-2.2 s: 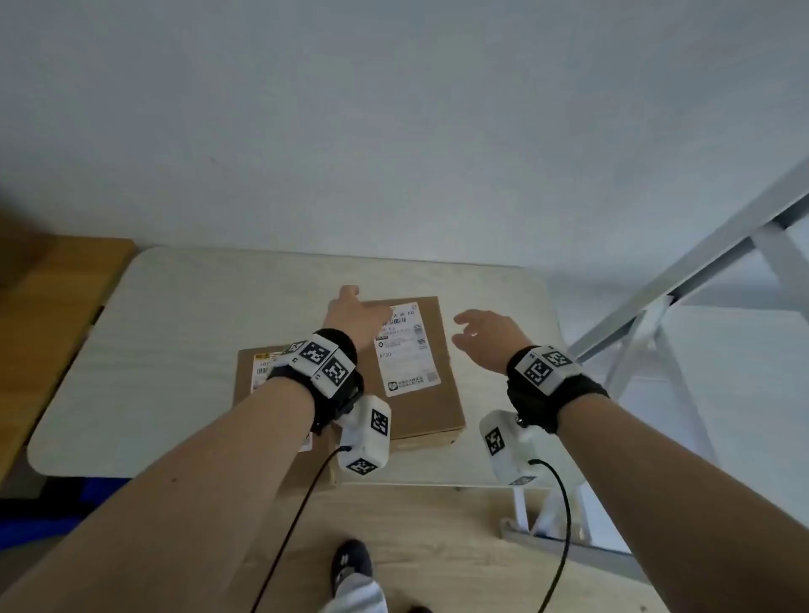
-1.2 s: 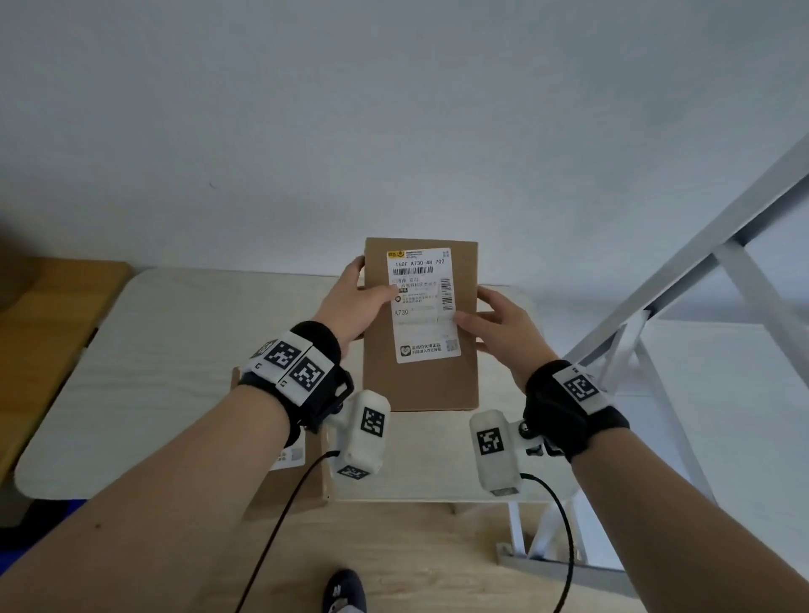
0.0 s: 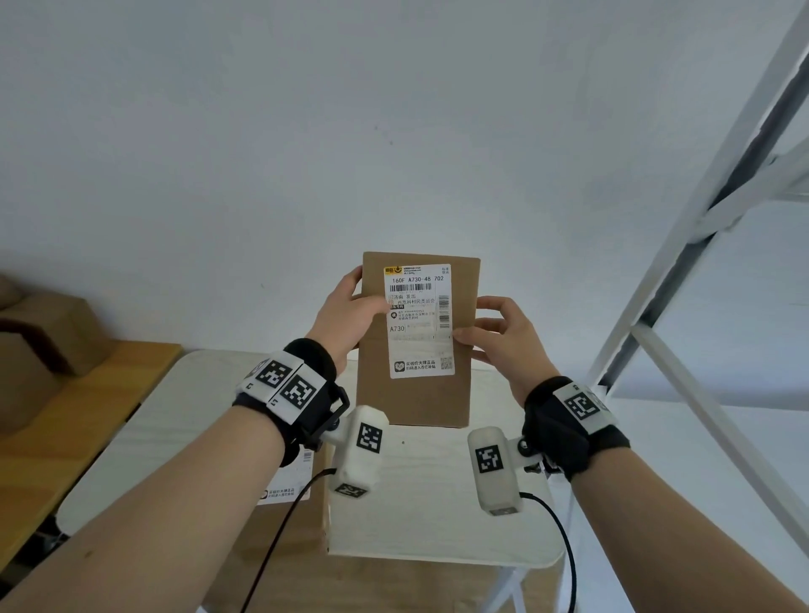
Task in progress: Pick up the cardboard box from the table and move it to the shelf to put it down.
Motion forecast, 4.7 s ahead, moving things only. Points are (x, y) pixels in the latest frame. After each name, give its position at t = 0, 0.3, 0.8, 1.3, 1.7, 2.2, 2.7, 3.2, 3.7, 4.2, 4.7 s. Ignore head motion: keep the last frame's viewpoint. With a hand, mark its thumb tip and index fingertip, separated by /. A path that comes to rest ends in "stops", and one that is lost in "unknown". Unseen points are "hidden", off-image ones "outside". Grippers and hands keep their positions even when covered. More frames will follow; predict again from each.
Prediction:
larger cardboard box with white shipping label: (417, 339) (414, 344) (414, 352) (451, 372) (478, 497) hidden hidden hidden hidden hidden hidden
left hand: (385, 306)/(377, 266) (382, 312)/(374, 270) (377, 316)/(371, 273) (397, 323)/(379, 280) (420, 423)/(403, 343) outside/(656, 599) unknown
right hand: (453, 333)/(466, 306) (450, 338)/(464, 310) (452, 344)/(465, 315) (499, 343)/(495, 312) (545, 437)/(536, 389) outside unknown

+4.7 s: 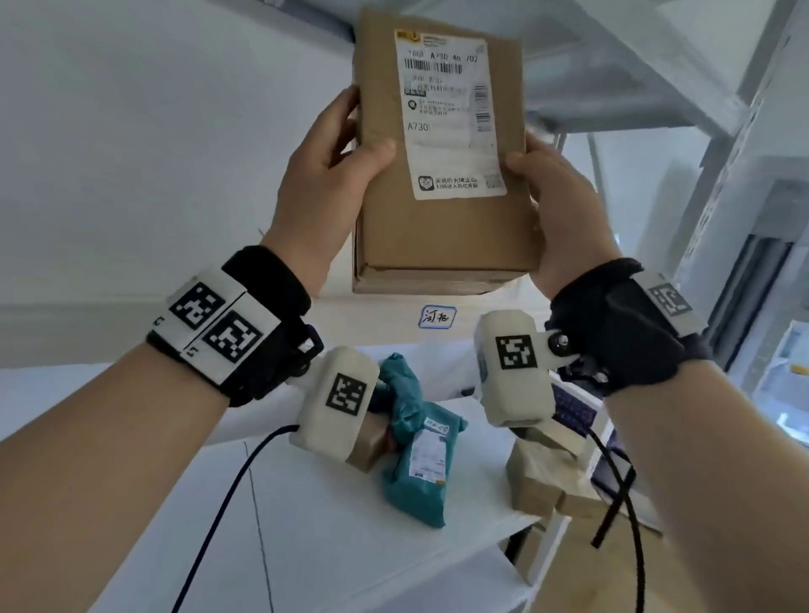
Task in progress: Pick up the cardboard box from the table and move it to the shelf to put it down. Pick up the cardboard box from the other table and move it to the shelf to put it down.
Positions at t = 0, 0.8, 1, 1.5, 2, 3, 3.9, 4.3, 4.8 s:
larger cardboard box with white shipping label: (441, 154) (478, 228) (466, 238) (454, 237) (429, 238) (429, 238) hidden hidden hidden
left hand: (380, 144)/(370, 91) (443, 174)/(422, 195) (428, 176)/(410, 208) (411, 176)/(392, 207) (367, 170)/(366, 186) outside unknown
right hand: (506, 161)/(498, 128) (463, 198)/(453, 202) (451, 200)/(445, 211) (444, 198)/(436, 211) (463, 164)/(446, 144) outside unknown

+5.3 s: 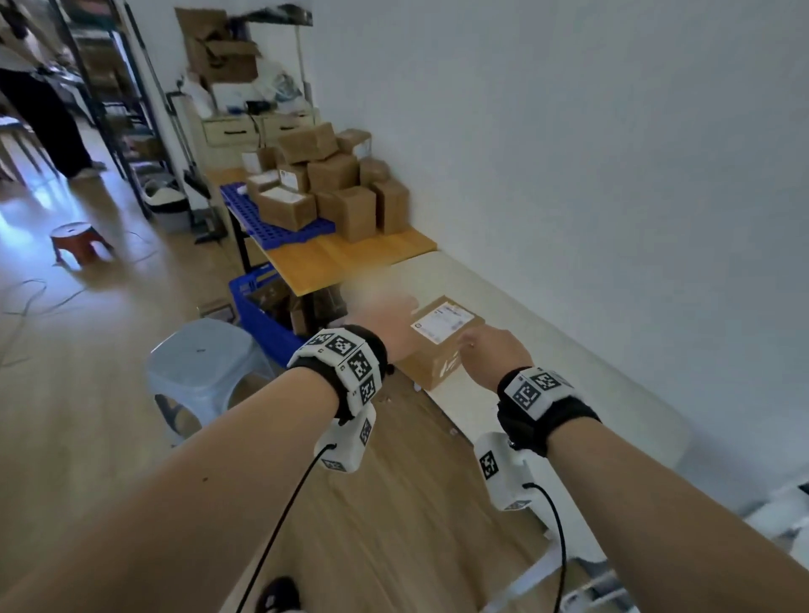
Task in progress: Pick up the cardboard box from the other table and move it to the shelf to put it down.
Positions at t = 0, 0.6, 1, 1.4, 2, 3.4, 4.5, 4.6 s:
smaller cardboard box with white shipping label: (439, 340) (439, 340) (439, 340) (442, 332) (462, 288) (497, 166) (499, 169) (498, 173)
left hand: (419, 331)/(415, 303) (414, 269)/(420, 259) (436, 296)/(431, 287) (447, 307)/(437, 319) (471, 256)/(469, 268) (500, 127)/(506, 139) (504, 139)/(515, 145) (504, 140)/(518, 147)
right hand: (473, 344)/(465, 356) (457, 300)/(468, 301) (459, 329)/(479, 342) (470, 314)/(473, 337) (484, 279)/(495, 292) (524, 153)/(549, 158) (530, 158)/(549, 173) (531, 162)/(547, 180)

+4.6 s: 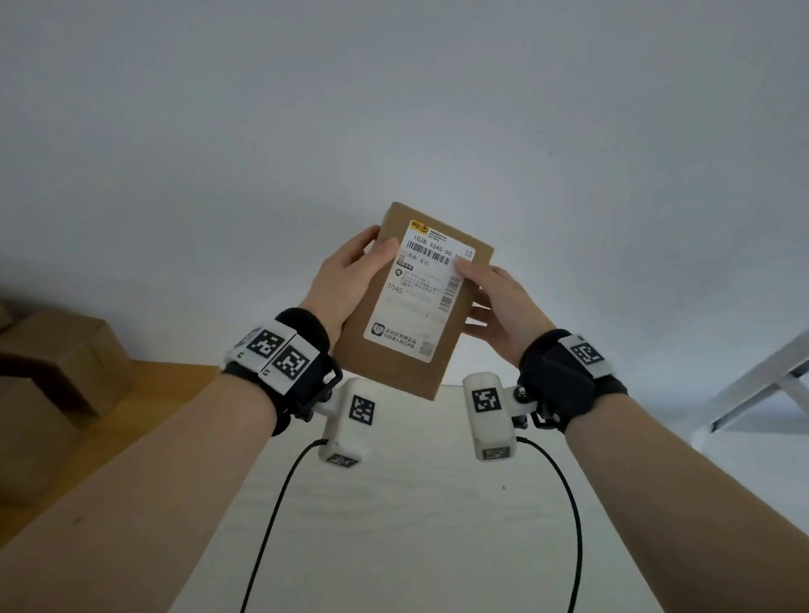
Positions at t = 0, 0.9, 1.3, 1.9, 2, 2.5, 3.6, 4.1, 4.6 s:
smaller cardboard box with white shipping label: (413, 301) (790, 498) hidden hidden hidden hidden hidden outside outside
left hand: (400, 244)/(386, 230) (759, 415)/(694, 372) unknown
right hand: (453, 265)/(456, 271) outside unknown

